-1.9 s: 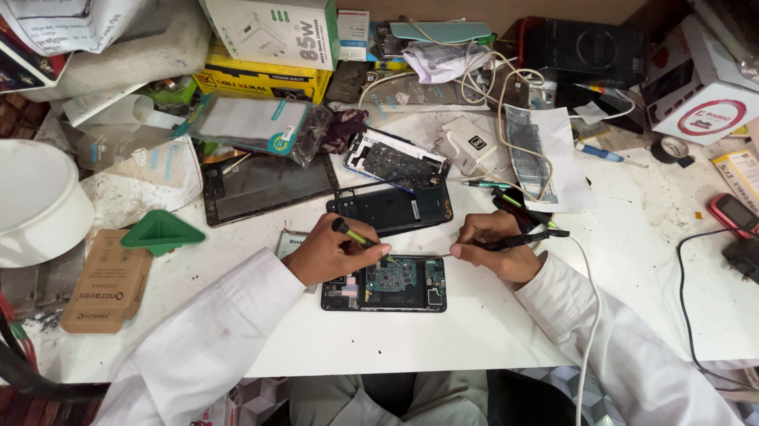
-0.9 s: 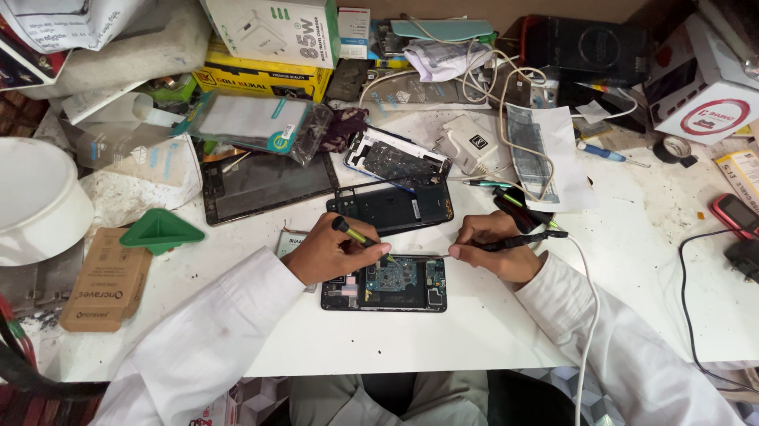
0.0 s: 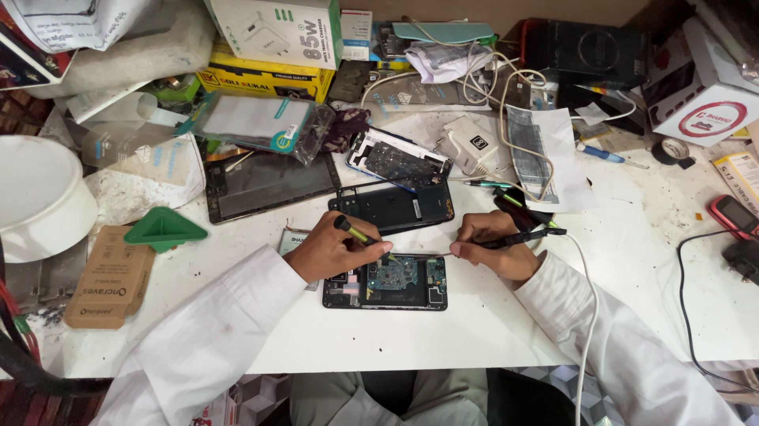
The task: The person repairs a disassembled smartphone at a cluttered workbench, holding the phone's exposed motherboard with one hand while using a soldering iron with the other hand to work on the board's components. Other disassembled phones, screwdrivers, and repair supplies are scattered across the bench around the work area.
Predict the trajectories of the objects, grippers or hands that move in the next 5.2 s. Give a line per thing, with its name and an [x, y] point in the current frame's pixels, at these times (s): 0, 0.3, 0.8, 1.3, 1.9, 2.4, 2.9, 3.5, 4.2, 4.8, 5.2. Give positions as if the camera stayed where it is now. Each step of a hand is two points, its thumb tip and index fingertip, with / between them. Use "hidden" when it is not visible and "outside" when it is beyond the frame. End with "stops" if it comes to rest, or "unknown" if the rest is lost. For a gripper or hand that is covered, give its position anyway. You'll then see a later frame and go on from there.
right hand: [453, 248]/[469, 255] [454, 249]/[469, 255] [453, 250]/[468, 256] [452, 249]/[467, 255] [452, 247]/[467, 253] [455, 245]/[470, 251] [454, 247]/[472, 254] [455, 250]/[472, 255] [453, 249]/[472, 255] [454, 250]/[472, 255] [452, 252]/[461, 241]

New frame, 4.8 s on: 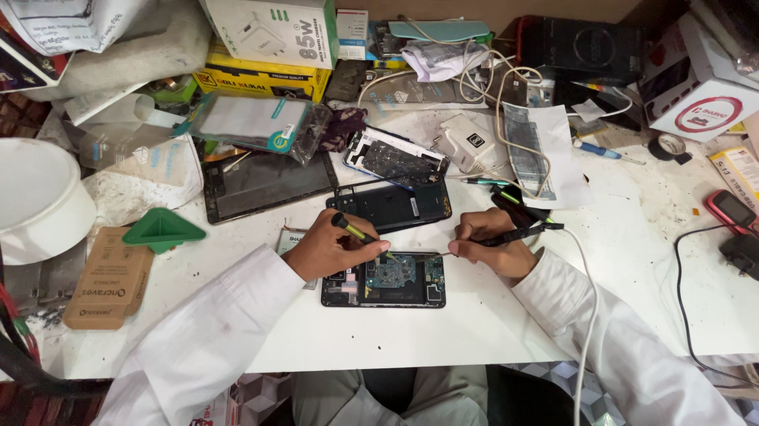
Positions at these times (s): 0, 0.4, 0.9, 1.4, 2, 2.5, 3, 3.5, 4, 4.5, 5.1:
green and black precision screwdriver: [357, 232] [356, 232] [356, 231] [357, 232] [357, 232] [356, 232] [356, 232] [357, 231] [343, 216] [347, 220] [359, 232]
left hand: [386, 249]/[374, 250] [386, 248]/[374, 251] [385, 248]/[371, 250] [385, 248]/[373, 249] [386, 249]/[374, 251] [385, 249]/[372, 249] [384, 249]/[373, 250] [384, 247]/[371, 249] [371, 225]/[356, 236] [374, 232]/[359, 242] [385, 249]/[377, 249]
right hand: [453, 248]/[471, 253] [451, 250]/[460, 239] [461, 243]/[462, 239] [464, 246]/[468, 247] stops

